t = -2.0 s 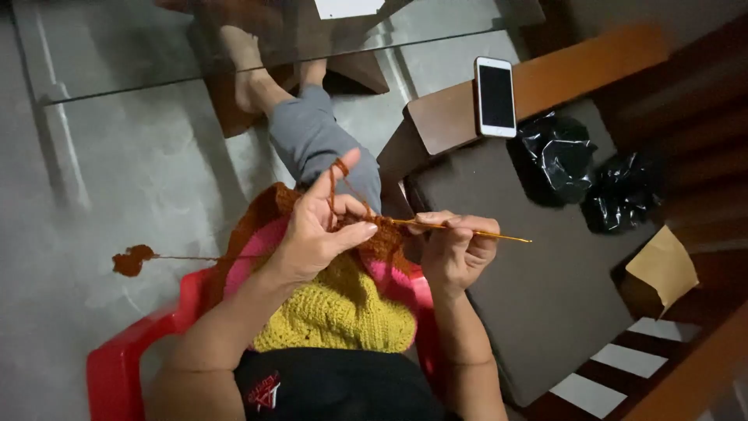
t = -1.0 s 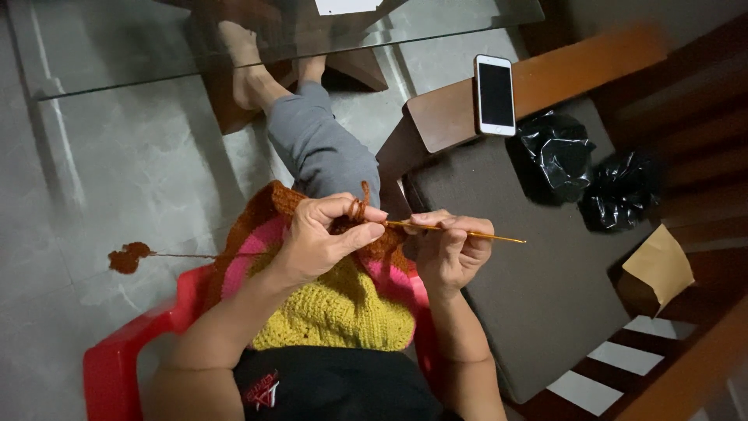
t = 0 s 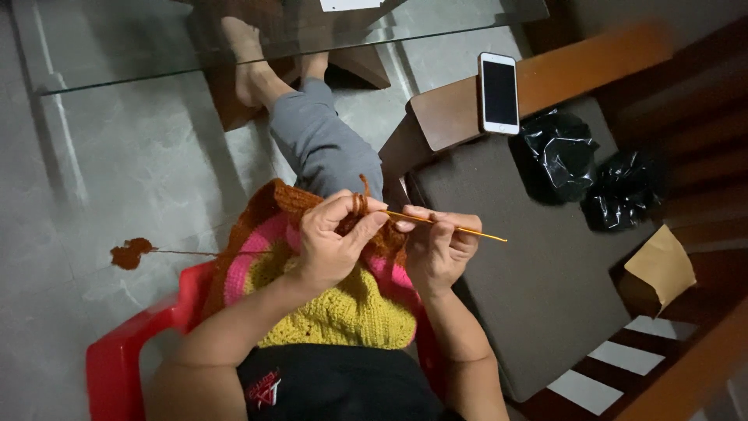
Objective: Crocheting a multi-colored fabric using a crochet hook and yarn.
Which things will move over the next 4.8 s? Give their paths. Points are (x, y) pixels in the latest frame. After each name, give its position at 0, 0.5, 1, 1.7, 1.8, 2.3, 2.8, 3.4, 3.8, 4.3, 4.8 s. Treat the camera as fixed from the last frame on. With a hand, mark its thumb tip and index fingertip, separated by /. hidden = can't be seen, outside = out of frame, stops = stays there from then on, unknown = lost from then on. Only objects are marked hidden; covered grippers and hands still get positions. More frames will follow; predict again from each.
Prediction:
golden crochet hook: (442, 225) (434, 224) (464, 222) hidden hidden hidden (457, 243) (448, 237) (446, 236) (435, 219) (438, 223)
left hand: (386, 213)/(385, 210) (394, 231)/(388, 195) (383, 219)/(373, 187) (393, 223)/(404, 210) (395, 221)/(406, 210) (392, 234)/(392, 228) (376, 217)/(378, 202) (373, 218)/(376, 205) (377, 217)/(378, 206) (370, 209)/(335, 141) (265, 181)/(299, 207)
right hand: (447, 225)/(436, 221) (418, 219)/(415, 216) (454, 217)/(445, 218) (405, 222)/(402, 228) (401, 225)/(401, 234) (409, 224)/(408, 228) (464, 242)/(429, 231) (451, 235)/(422, 227) (448, 235)/(419, 228) (434, 217)/(412, 207) (455, 221)/(426, 222)

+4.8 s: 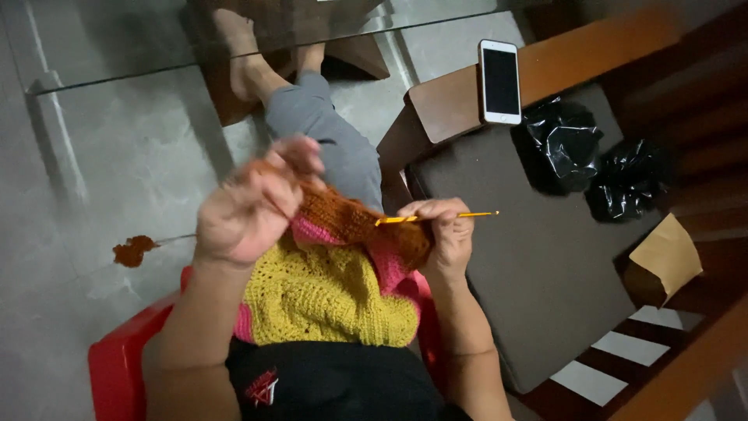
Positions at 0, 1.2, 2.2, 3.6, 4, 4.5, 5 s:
golden crochet hook: (437, 216) (427, 227) (448, 212) (430, 230) (409, 233) (457, 229) (409, 232)
left hand: (256, 177)/(292, 203) (384, 231)/(326, 130) (377, 226)/(367, 156) (391, 231)/(365, 155) (390, 237)/(356, 149) (381, 242)/(378, 172) (390, 237)/(366, 158)
right hand: (454, 214)/(424, 216) (406, 225)/(406, 211) (463, 206)/(435, 209) (423, 232)/(411, 218) (392, 243)/(394, 231) (473, 231)/(447, 225) (384, 230)/(384, 220)

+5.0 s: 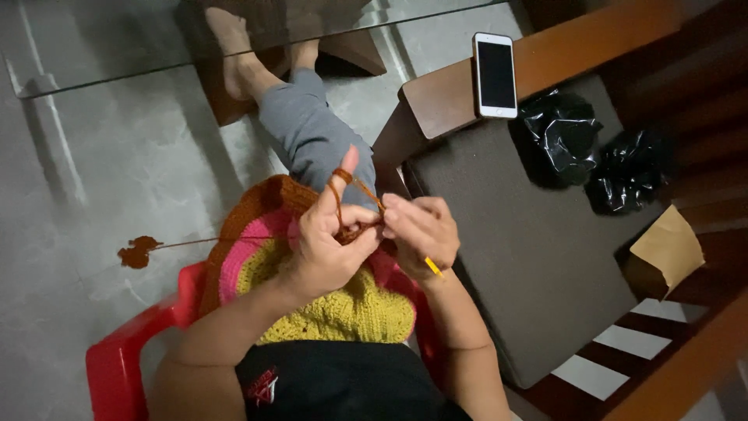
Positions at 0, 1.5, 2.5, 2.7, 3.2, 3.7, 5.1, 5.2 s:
golden crochet hook: (403, 230) (418, 227) (425, 214) (416, 234) (436, 208) (453, 214) (449, 246) (449, 231)
left hand: (384, 236)/(359, 156) (390, 248)/(385, 184) (373, 221)/(326, 128) (382, 238)/(341, 139) (379, 243)/(371, 155) (378, 238)/(374, 164) (370, 230)/(351, 157) (370, 230)/(351, 158)
right hand: (378, 229)/(378, 219) (417, 225)/(403, 221) (436, 203)/(433, 212) (396, 231)/(403, 230) (451, 198)/(431, 200) (466, 206)/(444, 213) (452, 250)/(435, 236) (460, 232)/(439, 225)

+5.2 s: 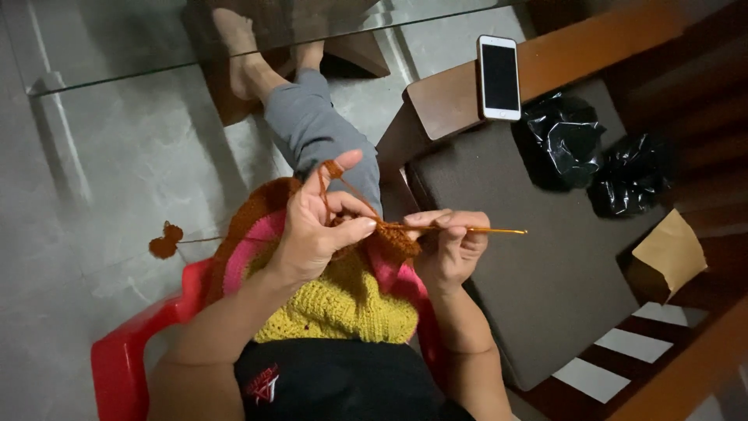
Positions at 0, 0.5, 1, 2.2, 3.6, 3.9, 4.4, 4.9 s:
golden crochet hook: (453, 229) (447, 221) (420, 225) (437, 214) (458, 241) (454, 245) (405, 216) (418, 204)
yellow, pink and brown crocheted fabric: (327, 281) (328, 280) (329, 283) (328, 283) (326, 281) (327, 281) (320, 292) (304, 299)
left hand: (375, 228)/(357, 157) (374, 227)/(363, 162) (387, 228)/(357, 151) (394, 234)/(369, 144) (396, 248)/(386, 155) (383, 237)/(392, 165) (376, 243)/(359, 161) (365, 236)/(337, 154)
right hand: (464, 231)/(444, 224) (461, 221)/(439, 219) (403, 223)/(400, 215) (441, 214)/(427, 213) (462, 246)/(447, 236) (454, 249)/(442, 240) (405, 211)/(396, 213) (430, 198)/(416, 201)

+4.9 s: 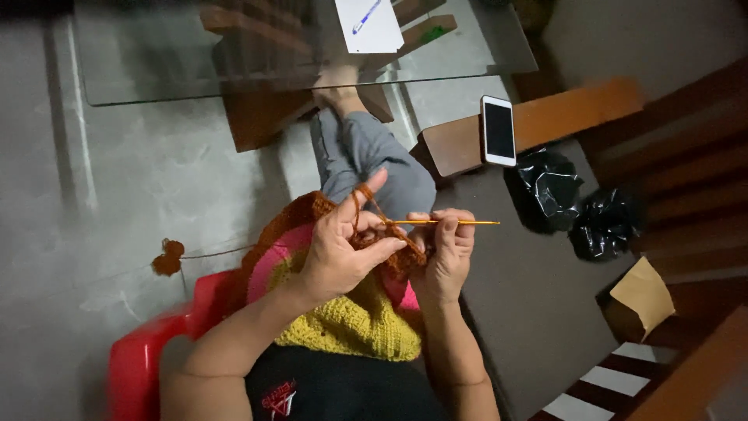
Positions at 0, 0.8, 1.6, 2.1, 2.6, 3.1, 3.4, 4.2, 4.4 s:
golden crochet hook: (442, 222) (428, 227) (374, 246) (365, 281) (387, 270) (355, 331) (337, 297) (368, 311) (341, 293)
yellow, pink and brown crocheted fabric: (341, 299) (339, 295) (287, 315) (270, 340) (275, 338) (269, 341) (272, 334) (274, 341) (278, 338)
left hand: (402, 243)/(384, 173) (372, 231)/(381, 209) (319, 293)/(259, 163) (324, 287)/(284, 188) (308, 294)/(302, 206) (302, 275)/(283, 203) (314, 299)/(315, 215) (337, 297)/(328, 267) (321, 294)/(305, 216)
right hand: (453, 217)/(439, 220) (433, 221)/(423, 221) (376, 234)/(370, 237) (363, 288)/(358, 274) (398, 263)/(381, 260) (325, 317)/(335, 305) (318, 304)/(328, 302) (347, 306)/(346, 290) (323, 285)/(328, 286)

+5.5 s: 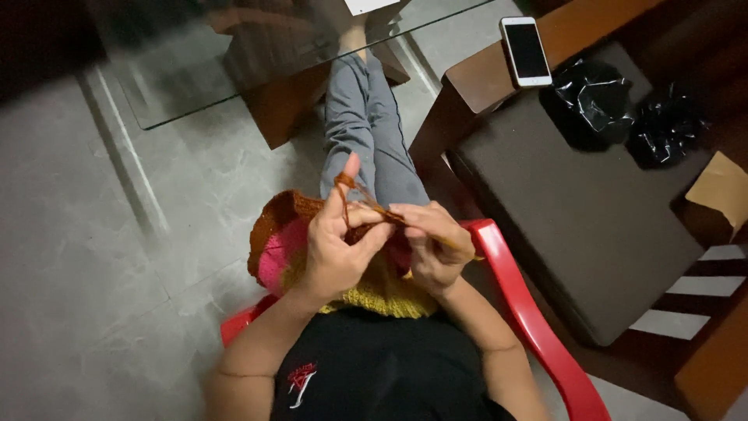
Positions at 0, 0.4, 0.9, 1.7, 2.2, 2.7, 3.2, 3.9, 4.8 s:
golden crochet hook: (423, 230) (426, 247) (453, 240) (438, 245) (464, 259) (437, 235) (393, 175) (396, 173) (399, 172)
yellow, pink and brown crocheted fabric: (356, 281) (352, 279) (349, 281) (356, 282) (358, 279) (360, 278) (359, 259) stops
left hand: (389, 221)/(366, 168) (382, 241)/(374, 170) (371, 240)/(380, 189) (393, 249)/(375, 171) (366, 247)/(371, 205) (397, 234)/(400, 217) (349, 193)/(352, 191) (351, 192)/(351, 190) (353, 194)/(357, 192)
right hand: (406, 233)/(403, 220) (406, 251)/(404, 234) (464, 241)/(450, 237) (437, 253)/(425, 239) (459, 266)/(446, 251) (418, 237)/(420, 226) (594, 408)/(499, 381) (562, 419)/(533, 404) unknown

